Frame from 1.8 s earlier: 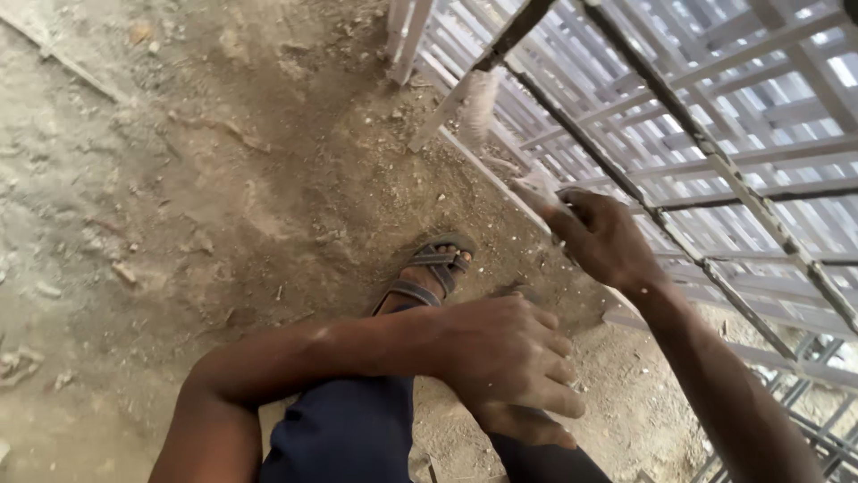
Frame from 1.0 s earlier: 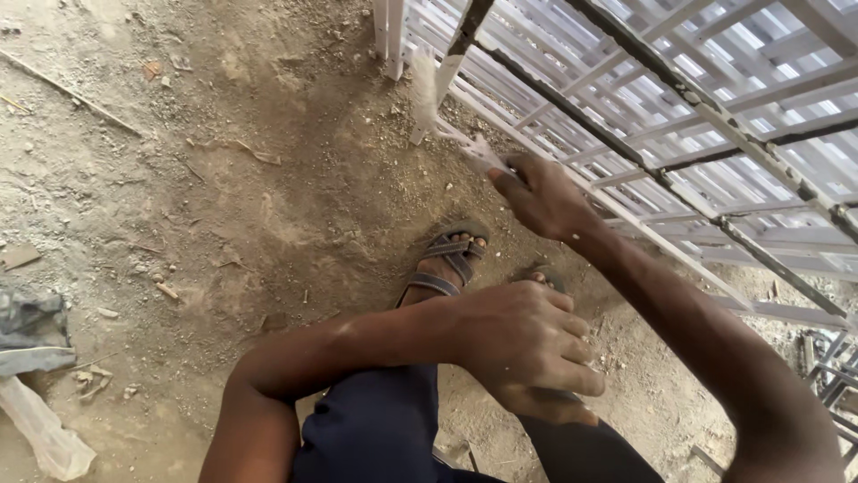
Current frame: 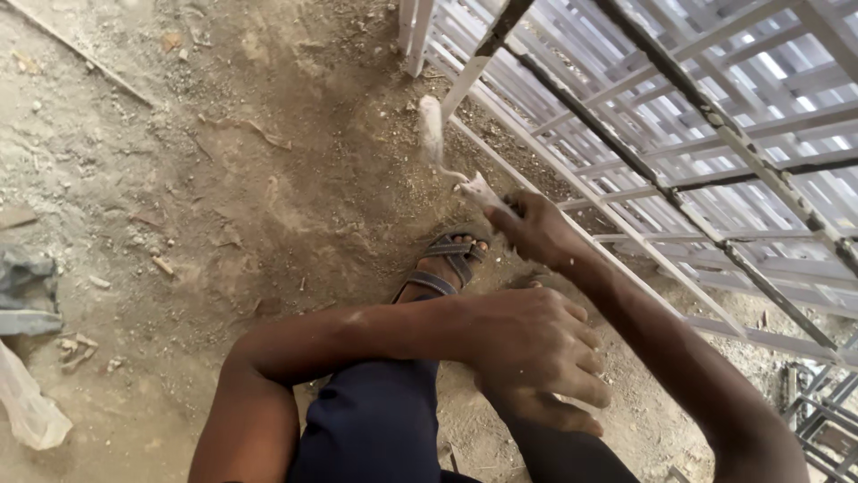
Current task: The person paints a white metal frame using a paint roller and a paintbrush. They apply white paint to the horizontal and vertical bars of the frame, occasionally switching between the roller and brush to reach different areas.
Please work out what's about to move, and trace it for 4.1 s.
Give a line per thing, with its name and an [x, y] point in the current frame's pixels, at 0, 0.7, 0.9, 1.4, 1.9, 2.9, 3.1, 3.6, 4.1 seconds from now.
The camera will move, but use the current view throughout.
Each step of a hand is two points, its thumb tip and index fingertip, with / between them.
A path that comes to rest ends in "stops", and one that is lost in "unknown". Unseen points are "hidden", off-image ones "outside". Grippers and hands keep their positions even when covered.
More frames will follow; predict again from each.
small paint roller: [456, 174] [481, 151] [488, 155] [466, 104] [440, 57] [468, 60] [508, 9] [494, 48] [579, 143]
left hand: [584, 433]/[576, 403] [589, 437]/[588, 406] [604, 442]/[591, 409] [564, 434]/[577, 408] [572, 432]/[609, 407] [565, 319]/[566, 287] [550, 267]/[548, 237] [443, 171]/[440, 131] [603, 318]/[584, 285]
right hand: [492, 212]/[502, 228] [520, 197]/[524, 216] [524, 216]/[517, 212] [459, 166]/[451, 164] [405, 118]/[393, 106] [426, 121]/[417, 100] [460, 90]/[450, 63] [476, 116]/[463, 101] [625, 196]/[627, 172]

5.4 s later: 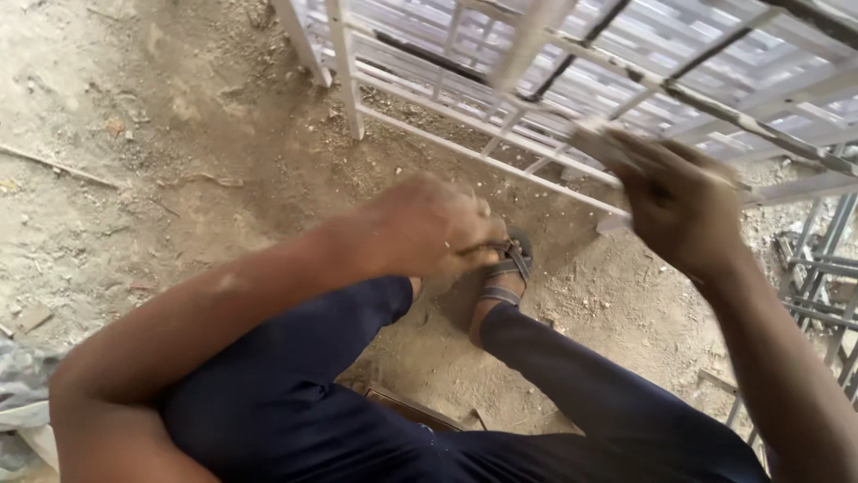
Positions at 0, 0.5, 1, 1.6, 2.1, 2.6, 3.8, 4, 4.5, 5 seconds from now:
small paint roller: [563, 114] [661, 172] [652, 156] [650, 205] [673, 190] [697, 216] [616, 155] [605, 159] [571, 128] [589, 115]
left hand: [489, 264]/[478, 242] [489, 248]/[477, 217] [602, 237]/[593, 199] [656, 268]/[632, 214] [578, 226]/[566, 197] [550, 200]/[555, 200] [465, 181]/[477, 192] [442, 185]/[456, 186] [457, 183]/[467, 182] [460, 204]/[465, 193]
right hand: [610, 160]/[603, 138] [696, 236]/[698, 216] [693, 217]/[671, 192] [650, 235]/[660, 219] [670, 245]/[680, 236] [690, 281]/[691, 281] [588, 222]/[602, 209] [566, 222]/[586, 213] [549, 185]/[562, 178] [563, 184]/[571, 172]

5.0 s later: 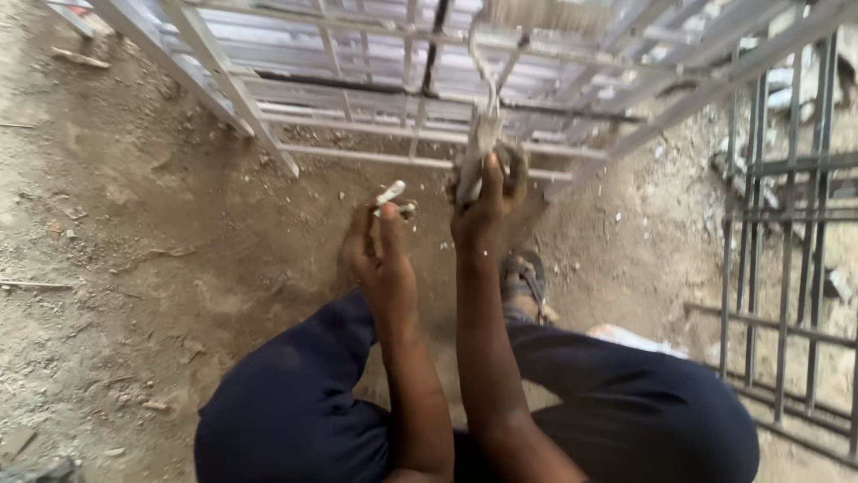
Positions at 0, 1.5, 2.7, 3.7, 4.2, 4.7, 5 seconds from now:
small paint roller: [491, 94] [523, 159] [579, 133] [626, 134] [633, 148] [613, 151] [626, 132]
left hand: [386, 207]/[392, 196] [402, 196]/[412, 191] [408, 196]/[414, 187] [399, 197]/[406, 189] [405, 200]/[413, 188] [413, 195]/[426, 190] [395, 196]/[409, 185]
right hand: [488, 164]/[494, 151] [533, 213]/[521, 193] [578, 201]/[573, 183] [589, 185]/[590, 150] [585, 201]/[588, 162] [572, 189]/[571, 159] [583, 183]/[583, 138]

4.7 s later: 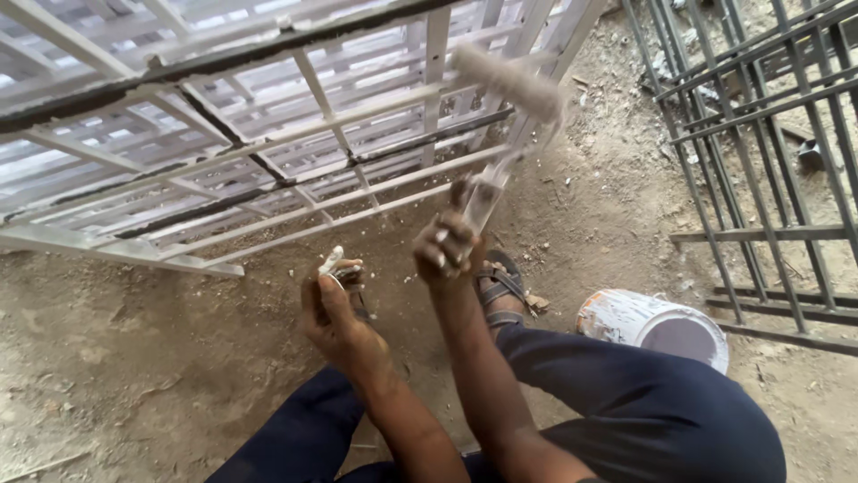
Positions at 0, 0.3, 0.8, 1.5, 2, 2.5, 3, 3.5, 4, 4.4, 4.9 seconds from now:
small paint roller: [509, 145] [516, 119] [530, 150] [422, 184] [501, 152] [423, 153] [408, 175] [398, 185] [285, 229] [337, 204] [199, 260]
left hand: [321, 279]/[338, 263] [304, 287]/[321, 264] [295, 284]/[321, 268] [306, 287]/[323, 268] [304, 304]/[320, 279] [238, 393]/[252, 347] [255, 458]/[267, 395] [351, 396]/[339, 352] [305, 463]/[286, 422] [301, 436]/[294, 395] outside/[213, 452]
right hand: [488, 195]/[471, 169] [497, 185]/[479, 140] [548, 201]/[523, 190] [426, 228]/[400, 226] [480, 194]/[461, 191] [418, 191]/[384, 184] [414, 212]/[388, 206] [393, 218]/[366, 209] [308, 280]/[284, 281] [330, 259]/[311, 257] [228, 282]/[213, 281]

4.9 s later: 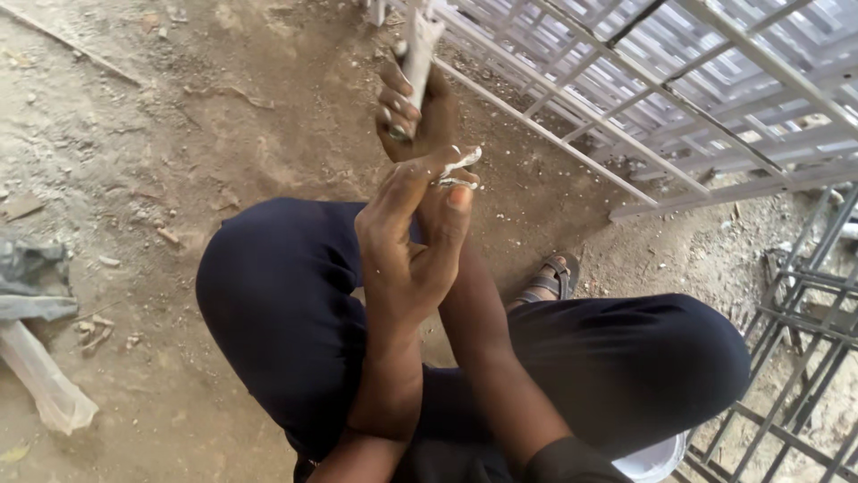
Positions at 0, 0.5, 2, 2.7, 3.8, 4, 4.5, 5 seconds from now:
small paint roller: [424, 38] [508, 84] [445, 93] [502, 52] [636, 132] [637, 131] [620, 113] [607, 125]
left hand: [465, 186]/[458, 163] [467, 212]/[467, 170] [432, 144]/[448, 127] [458, 142]/[471, 129] [511, 150]/[518, 134] [496, 149]/[507, 132] [469, 146]/[484, 129] [449, 133]/[461, 122]
right hand: [421, 77]/[411, 64] [456, 127]/[454, 117] [496, 124]/[501, 118] [544, 96]/[557, 79] [630, 175]/[597, 176] [624, 174]/[595, 166] [595, 150]/[575, 136] [596, 168]/[573, 156]

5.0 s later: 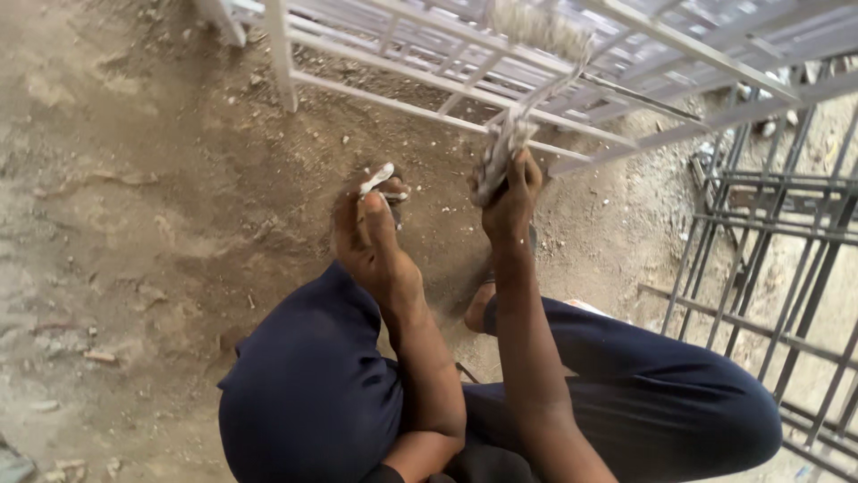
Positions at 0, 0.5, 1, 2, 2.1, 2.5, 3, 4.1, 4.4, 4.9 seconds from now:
small paint roller: [526, 101] [554, 119] [560, 115] [626, 146] [588, 135] [647, 154] [643, 158] [692, 155] [758, 114] [774, 116]
left hand: [372, 201]/[379, 172] [383, 204]/[391, 176] [390, 212]/[395, 180] [408, 234]/[424, 194] [413, 234]/[427, 194] [406, 232]/[420, 192] [405, 233]/[422, 191] [371, 279]/[395, 228] [387, 265]/[413, 217] [391, 257]/[409, 209]
right hand: [526, 149]/[500, 139] [550, 161]/[525, 161] [558, 159]/[535, 151] [633, 168]/[644, 162] [615, 157]/[619, 154] [655, 179]/[666, 167] [639, 178]/[652, 168] [685, 177]/[645, 152] [814, 123]/[748, 89] [808, 117]/[754, 108]

